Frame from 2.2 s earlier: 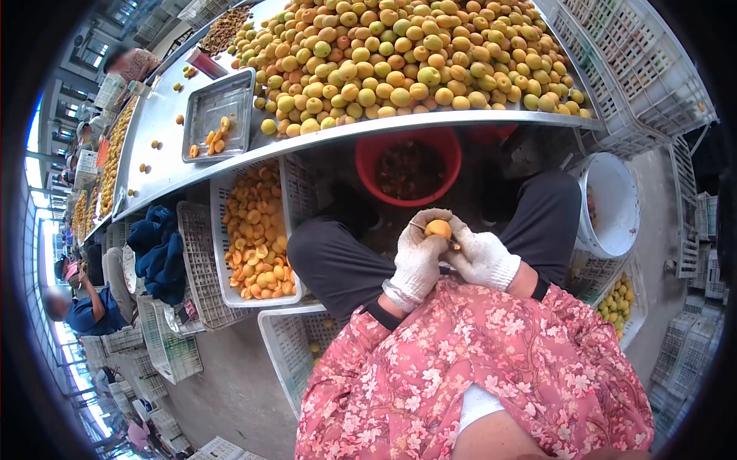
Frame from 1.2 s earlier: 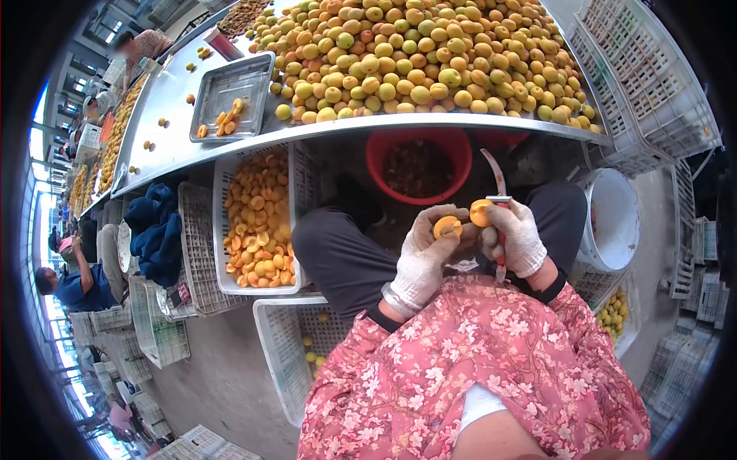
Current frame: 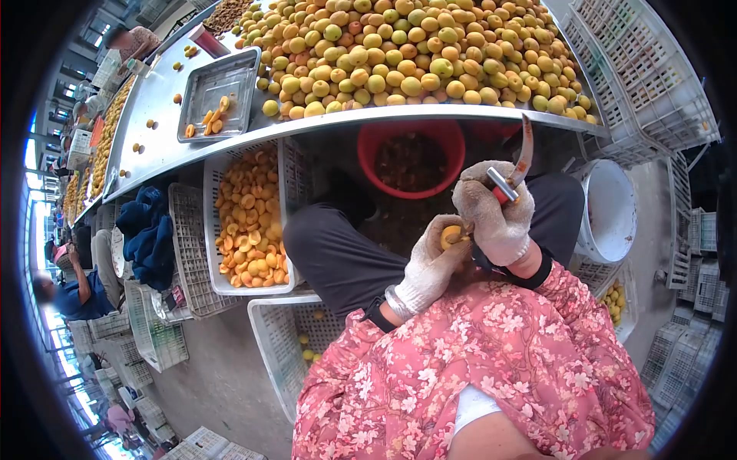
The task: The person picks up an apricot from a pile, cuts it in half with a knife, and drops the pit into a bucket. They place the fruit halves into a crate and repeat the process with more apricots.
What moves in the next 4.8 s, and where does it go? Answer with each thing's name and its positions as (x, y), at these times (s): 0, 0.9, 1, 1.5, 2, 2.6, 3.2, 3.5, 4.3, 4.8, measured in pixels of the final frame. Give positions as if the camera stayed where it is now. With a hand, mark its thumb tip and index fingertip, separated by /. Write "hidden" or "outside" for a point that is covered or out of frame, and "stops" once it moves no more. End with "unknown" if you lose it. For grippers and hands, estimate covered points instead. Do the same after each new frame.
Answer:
red-handled knife: (509, 186) (500, 181) (511, 174) (450, 176) (531, 130) (571, 99) (593, 108) (601, 114) (489, 111) (387, 61)
orange apricot: (454, 237) (459, 235) (456, 234) (444, 228) (239, 181) hidden hidden hidden hidden hidden
left hand: (467, 244)/(464, 226) (467, 238)/(467, 228) (458, 223)/(468, 229) (441, 186)/(456, 196) (236, 182)/(230, 179) (311, 170)/(314, 168) (381, 161)/(386, 157) (430, 163)/(434, 157) (486, 161)/(480, 145) (399, 86)/(394, 90)
right hand: (464, 190)/(468, 177) (502, 147)/(496, 161) (511, 145)/(502, 159) (447, 195)/(454, 179) (517, 137)/(525, 131) (559, 100)/(569, 104) (598, 98)/(581, 104) (606, 107)/(582, 98) (475, 115)/(472, 122) (540, 100)/(548, 89)

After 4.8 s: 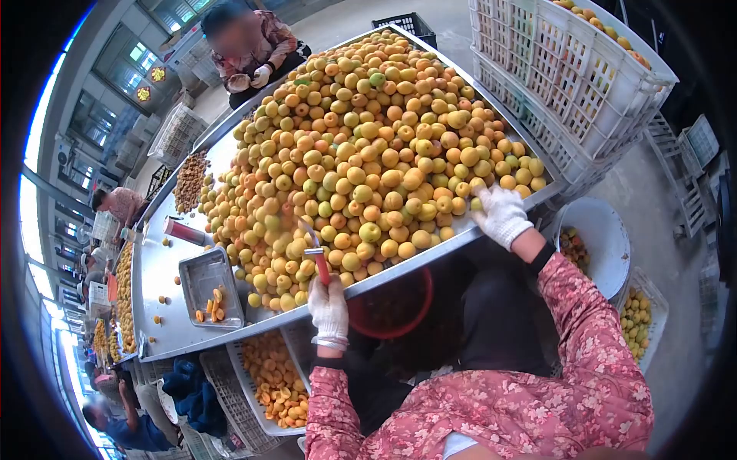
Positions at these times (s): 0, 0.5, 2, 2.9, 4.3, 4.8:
red-handled knife: (318, 256) (323, 249) (327, 248) stops
left hand: (335, 278)/(334, 279) (329, 265)/(322, 267) stops
right hand: (470, 216)/(476, 195) (498, 177)/(495, 166) (461, 196)/(439, 183) (496, 141)/(493, 123) (466, 211)/(437, 177) (463, 194)/(458, 147)

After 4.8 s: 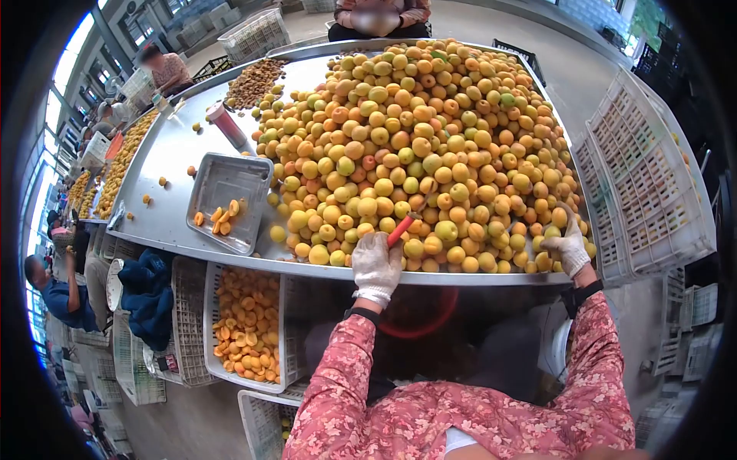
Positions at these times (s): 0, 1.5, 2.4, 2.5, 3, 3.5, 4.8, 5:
red-handled knife: (408, 222) (384, 296) (381, 221) stops
few yellow-green apricots: hidden hidden hidden hidden hidden hidden (537, 220) (496, 226)
left hand: (398, 243)/(388, 243) (382, 332)/(375, 325) (374, 246)/(365, 235) (374, 246)/(365, 236) (374, 247)/(366, 239) (374, 247)/(364, 236) (377, 245)/(367, 239) (378, 244)/(367, 242)
right hand: (543, 244)/(556, 203) (517, 306)/(522, 294) (572, 232)/(572, 223) (603, 223)/(600, 220) (579, 241)/(577, 232) (571, 234)/(572, 231) (528, 227)/(530, 211) (491, 245)/(489, 220)

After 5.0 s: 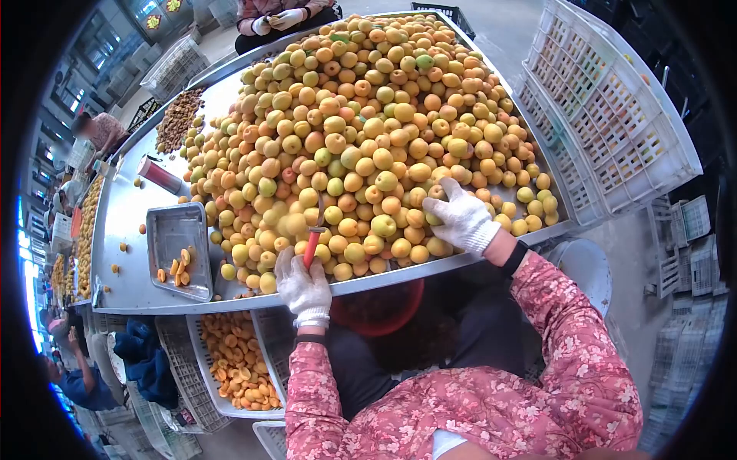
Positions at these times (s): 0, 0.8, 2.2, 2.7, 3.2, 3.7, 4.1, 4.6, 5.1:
red-handled knife: (314, 236) (265, 285) (315, 220) (311, 224) (320, 243) (337, 235) (343, 238) (339, 246) (322, 254)
few yellow-green apricots: (435, 207) (423, 309) hidden hidden hidden hidden hidden hidden hidden
handful of greenish apricots: hidden hidden hidden hidden (358, 250) (367, 267) (371, 274) (369, 274) (348, 265)
left hand: (315, 261)/(304, 261) (276, 323)/(280, 313) (335, 244)/(348, 243) (330, 239)/(341, 238) (351, 244)/(361, 233) (367, 247)/(374, 248) (371, 249)/(383, 242) (366, 259)/(375, 240) (326, 243)/(342, 227)
right hand: (436, 229)/(426, 203) (416, 322)/(419, 291) (387, 213)/(374, 176) (426, 169)/(426, 154) (404, 224)/(396, 202) (462, 207)/(458, 189) (435, 220)/(423, 200) (391, 254)/(375, 225) (376, 252)/(369, 221)

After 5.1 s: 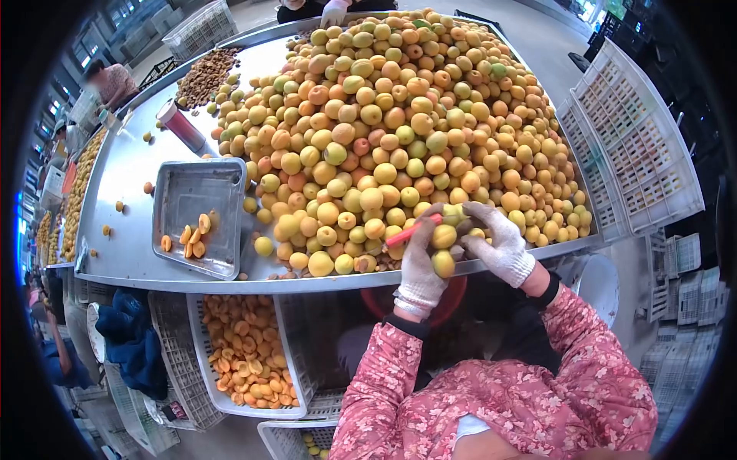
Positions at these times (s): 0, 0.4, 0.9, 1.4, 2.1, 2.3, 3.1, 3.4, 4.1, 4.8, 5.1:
red-handled knife: (402, 236) (388, 206) (381, 213) stops
handful of greenish apricots: (443, 248) (420, 239) (437, 232) (445, 238) (404, 226) (400, 229) (409, 233) (412, 235) (414, 239) (413, 239) (409, 245)
left hand: (425, 221)/(438, 208) (381, 203)/(406, 193) (423, 214)/(433, 199) (445, 248)/(441, 220) (414, 230)/(392, 206) (365, 230)/(388, 201) (373, 228)/(406, 204) (365, 226)/(410, 204) (369, 230)/(405, 209) (383, 232)/(410, 211) (366, 235)/(402, 211)
right hand: (470, 238)/(469, 206) (463, 225)/(468, 201) (470, 220)/(473, 198) (455, 186)/(460, 178) (438, 231)/(431, 202) (429, 188)/(419, 154) (413, 178)/(402, 133) (415, 176)/(399, 131) (414, 178)/(398, 139) (417, 180)/(397, 148) (439, 167)/(429, 135)

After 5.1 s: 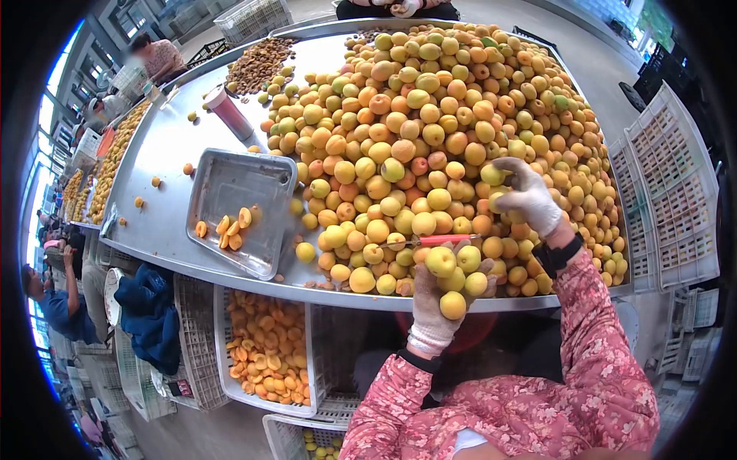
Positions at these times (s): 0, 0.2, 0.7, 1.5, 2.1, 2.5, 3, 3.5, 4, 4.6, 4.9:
handful of greenish apricots: (455, 277) (462, 278) (460, 272) (325, 437) outside hidden hidden hidden hidden hidden hidden
small green apricot: hidden hidden hidden hidden hidden hidden hidden hidden (534, 187) (495, 250) (500, 253)
left hand: (418, 265)/(455, 244) (447, 280)/(459, 248) (427, 264)/(460, 244) outside/(315, 442) outside outside (533, 290)/(540, 289) (505, 229)/(517, 229) (507, 225)/(512, 215) (490, 223)/(505, 221) (494, 224)/(506, 221)
right hand: (498, 203)/(492, 167) (490, 221)/(486, 191) (499, 245)/(496, 215) (335, 435)/(322, 409) (380, 412)/(373, 397) (642, 320)/(634, 293) (597, 198)/(595, 184) (534, 190)/(535, 179) (532, 200)/(534, 181) (550, 177)/(553, 163) (506, 182)/(508, 163)

